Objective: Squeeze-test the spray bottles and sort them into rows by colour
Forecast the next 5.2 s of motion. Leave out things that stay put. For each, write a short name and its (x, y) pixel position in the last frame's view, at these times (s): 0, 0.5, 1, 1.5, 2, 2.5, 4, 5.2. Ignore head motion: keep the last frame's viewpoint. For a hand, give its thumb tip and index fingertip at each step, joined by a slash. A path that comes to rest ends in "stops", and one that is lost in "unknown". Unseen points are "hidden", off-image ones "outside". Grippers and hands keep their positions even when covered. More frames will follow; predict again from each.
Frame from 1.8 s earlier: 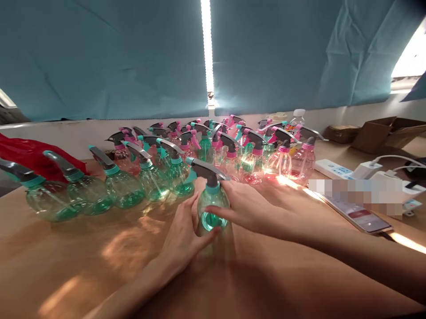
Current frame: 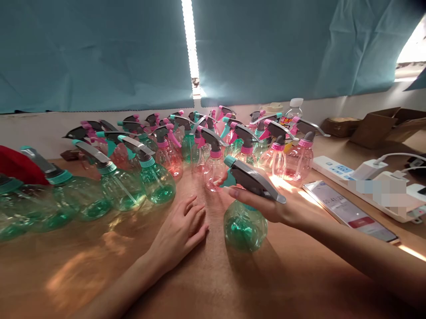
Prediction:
right hand: (227, 193)/(228, 191) (228, 194)/(226, 188) (225, 197)/(218, 176) (224, 198)/(213, 172) (231, 196)/(218, 169) (230, 196)/(214, 176) (237, 197)/(219, 177) (229, 201)/(213, 174)

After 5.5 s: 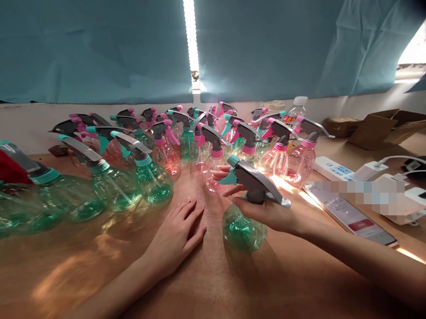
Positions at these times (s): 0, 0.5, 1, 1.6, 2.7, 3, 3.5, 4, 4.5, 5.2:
right hand: (231, 199)/(213, 176) (233, 202)/(218, 200) (235, 202)/(212, 170) (240, 203)/(222, 187) (240, 202)/(212, 157) (238, 202)/(208, 164) (240, 203)/(212, 180) (237, 204)/(216, 187) (242, 203)/(213, 173) (242, 205)/(222, 192)

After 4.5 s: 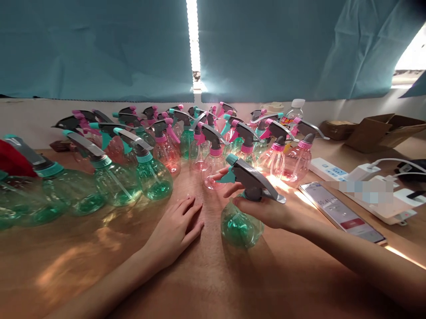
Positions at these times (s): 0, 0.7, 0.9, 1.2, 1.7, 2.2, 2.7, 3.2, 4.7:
right hand: (238, 199)/(211, 170) (238, 201)/(220, 187) (237, 201)/(210, 168) (239, 201)/(210, 165) (238, 200)/(211, 166) (237, 199)/(209, 163) (238, 199)/(210, 163) (238, 200)/(211, 170) (223, 202)/(222, 178)

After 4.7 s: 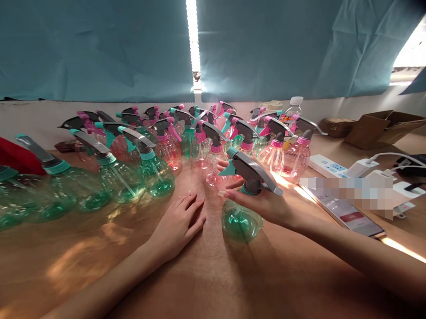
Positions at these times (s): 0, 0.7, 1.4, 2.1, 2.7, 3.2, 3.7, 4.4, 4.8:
green spray bottle with grey and teal trigger: (245, 202) (236, 202) (185, 172) (185, 163) stops
pink spray bottle with grey and pink trigger: (216, 159) (216, 159) (216, 159) (216, 159) (216, 159) (218, 172) (257, 226) (269, 207) (264, 195)
left hand: (204, 216)/(205, 201) (193, 228)/(197, 214) (173, 238)/(180, 229) (173, 237)/(181, 228) (172, 233)/(180, 224) (187, 225)/(191, 212) (266, 262)/(242, 209) (248, 240)/(239, 205) (233, 231)/(229, 205)
right hand: (224, 195)/(223, 172) (223, 217)/(232, 190) (172, 177)/(188, 155) (180, 178)/(188, 154) (207, 163)/(222, 145) (208, 179)/(217, 165) (260, 242)/(259, 219) (248, 187)/(244, 168) (245, 182)/(252, 174)

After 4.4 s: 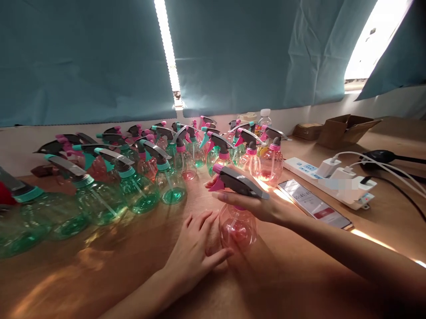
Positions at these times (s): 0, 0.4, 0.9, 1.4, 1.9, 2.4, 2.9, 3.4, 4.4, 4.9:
pink spray bottle with grey and pink trigger: (238, 214) (234, 203) (236, 198) (236, 195) (236, 195) (236, 195) (237, 197) (240, 201) (238, 196) (238, 197)
left hand: (230, 250)/(221, 215) (216, 242)/(213, 216) stops
right hand: (216, 198)/(214, 180) (216, 193)/(224, 184) (221, 185)/(217, 171) (222, 187)/(216, 165) (226, 188)/(214, 170) (230, 190)/(211, 165) (231, 192)/(215, 173) (234, 195)/(225, 183) (233, 190)/(219, 177) (230, 191)/(216, 172)

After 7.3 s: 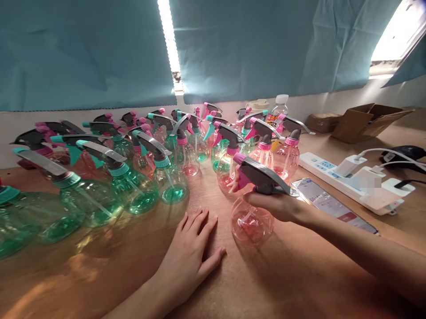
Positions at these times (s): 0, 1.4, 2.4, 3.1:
right hand: (249, 198)/(244, 191) (244, 195)/(223, 163) (245, 195)/(224, 164) (244, 194)/(225, 170)

